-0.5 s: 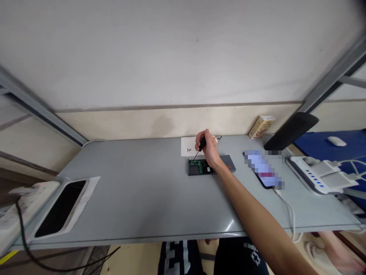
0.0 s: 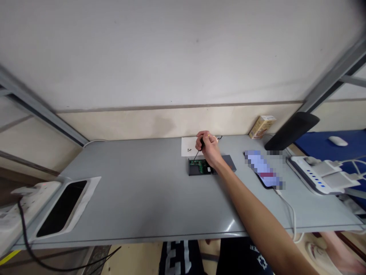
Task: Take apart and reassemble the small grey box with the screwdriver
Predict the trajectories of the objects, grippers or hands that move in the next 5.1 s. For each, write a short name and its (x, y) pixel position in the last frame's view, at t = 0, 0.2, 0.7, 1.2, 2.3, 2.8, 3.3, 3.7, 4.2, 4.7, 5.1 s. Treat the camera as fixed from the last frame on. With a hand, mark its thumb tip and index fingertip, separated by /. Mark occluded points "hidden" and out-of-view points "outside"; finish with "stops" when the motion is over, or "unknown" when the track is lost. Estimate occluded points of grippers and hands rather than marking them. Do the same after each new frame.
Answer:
black and yellow screwdriver: (201, 147) (199, 146) (198, 146) (198, 147) (201, 147) (202, 146) (201, 146) (207, 142) (225, 165) (216, 165) (221, 151)
grey box cover: (228, 163) (228, 163) (228, 163) (228, 163) (228, 163) (228, 163) (228, 163) (228, 163) (219, 166) (207, 167) (205, 168)
right hand: (207, 130)/(198, 137) (206, 131)/(199, 137) (205, 131)/(197, 135) (201, 134)/(203, 139) (200, 134)/(205, 139) (200, 134)/(205, 140) (204, 134)/(206, 139) (208, 128)/(209, 134) (228, 175)/(218, 160) (216, 176)/(209, 164) (220, 141)/(213, 142)

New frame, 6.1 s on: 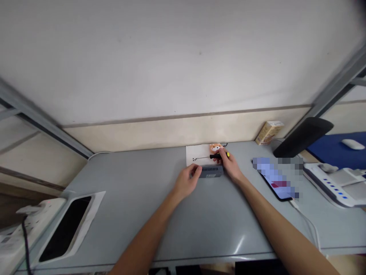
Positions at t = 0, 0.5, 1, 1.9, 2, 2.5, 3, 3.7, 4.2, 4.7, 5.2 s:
black and yellow screwdriver: (214, 157) (222, 155) (220, 161) (215, 157) (214, 158) (219, 155) (230, 158) (230, 159) (230, 159) (221, 155) (211, 158)
small grey box with circuit board: (210, 172) (209, 172) (210, 173) (209, 172) (210, 172) (203, 173) (206, 172) (206, 173) (206, 172) (205, 175) (203, 175)
grey box cover: (210, 169) (209, 167) (210, 168) (209, 168) (210, 168) (203, 168) (207, 168) (208, 168) (207, 168) (206, 170) (203, 170)
left hand: (201, 167)/(202, 173) (191, 163)/(196, 167) (197, 175)/(202, 170) (196, 175)/(199, 175) (198, 175)/(202, 171) (193, 174)/(196, 172) (207, 172)/(209, 172) (206, 172)/(210, 171) (207, 173)/(211, 171) (198, 170)/(203, 168) (194, 176)/(195, 168)
right hand: (220, 148)/(215, 155) (232, 143)/(225, 153) (228, 145)/(223, 156) (221, 149)/(216, 155) (220, 150)/(214, 157) (231, 144)/(221, 153) (239, 145)/(235, 154) (238, 146)/(235, 154) (239, 145)/(236, 154) (228, 146)/(221, 151) (216, 155)/(211, 158)

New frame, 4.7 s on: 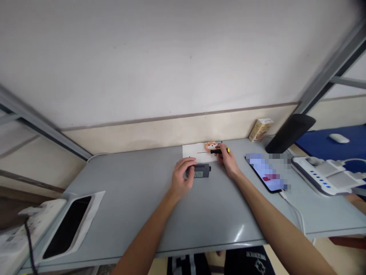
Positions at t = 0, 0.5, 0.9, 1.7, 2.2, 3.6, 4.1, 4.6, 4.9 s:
black and yellow screwdriver: (214, 152) (206, 156) (211, 154) (215, 153) (215, 151) (214, 158) (214, 158) (213, 154) (208, 156)
small grey box with circuit board: (199, 171) (198, 171) (205, 173) (207, 176) (207, 174) (204, 170) stops
grey box cover: (200, 167) (198, 167) hidden hidden (209, 179) (204, 170) stops
left hand: (193, 167)/(198, 165) (189, 172)/(190, 165) (195, 170)/(193, 166) (202, 188)/(203, 172) (202, 180)/(201, 173) (187, 167)/(194, 166) (185, 168)/(194, 166) (185, 169)/(194, 169) (195, 172)/(202, 168)
right hand: (221, 144)/(215, 148) (210, 152)/(206, 156) (217, 147)/(210, 152) (223, 144)/(215, 150) (224, 143)/(215, 149) (221, 145)/(217, 153) (220, 146)/(217, 154) (218, 145)/(213, 152) (212, 149)/(208, 154)

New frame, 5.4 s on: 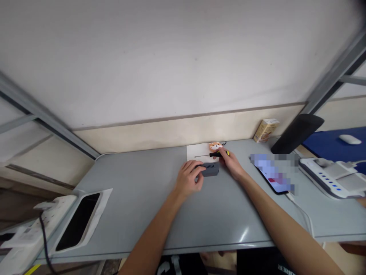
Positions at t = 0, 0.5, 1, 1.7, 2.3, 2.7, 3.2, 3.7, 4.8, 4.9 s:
black and yellow screwdriver: (213, 155) (226, 153) (226, 155) (226, 151) (223, 153) (231, 161) (227, 171) (228, 171) (232, 164) (231, 163)
left hand: (199, 173)/(206, 171) (203, 170)/(207, 165) (204, 170)/(209, 163) (198, 173)/(204, 164) (199, 167)/(199, 165) (196, 167)/(200, 163) (199, 169)/(203, 165) (199, 169)/(203, 166) (199, 177)/(200, 166) (202, 182)/(202, 168)
right hand: (219, 147)/(214, 152) (233, 144)/(231, 149) (232, 144)/(231, 150) (233, 143)/(228, 149) (229, 144)/(223, 150) (234, 148)/(232, 157) (222, 165)/(232, 173) (224, 163)/(232, 172) (227, 158)/(236, 165) (228, 157)/(236, 164)

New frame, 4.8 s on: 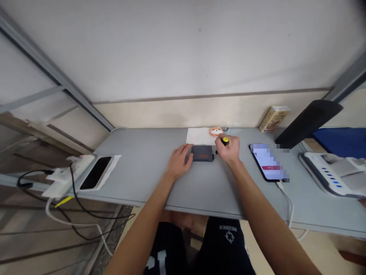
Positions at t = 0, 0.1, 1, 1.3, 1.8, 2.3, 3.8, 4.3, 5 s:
black and yellow screwdriver: (221, 146) (221, 145) (210, 152) (210, 151) (214, 152) (219, 150) (225, 144) (227, 143) (227, 138)
left hand: (191, 156)/(194, 146) (194, 160)/(195, 148) (193, 165)/(198, 147) (192, 165)/(197, 148) (189, 164)/(195, 149) (203, 163)/(211, 154) (196, 140)/(198, 142) (187, 135)/(189, 134) (196, 146)/(197, 145)
right hand: (218, 140)/(225, 147) (219, 139)/(226, 146) (205, 147)/(208, 156) (206, 145)/(205, 155) (212, 144)/(214, 154) (218, 142)/(222, 151) (233, 133)/(229, 140) (234, 133)/(230, 139) (238, 131)/(232, 136)

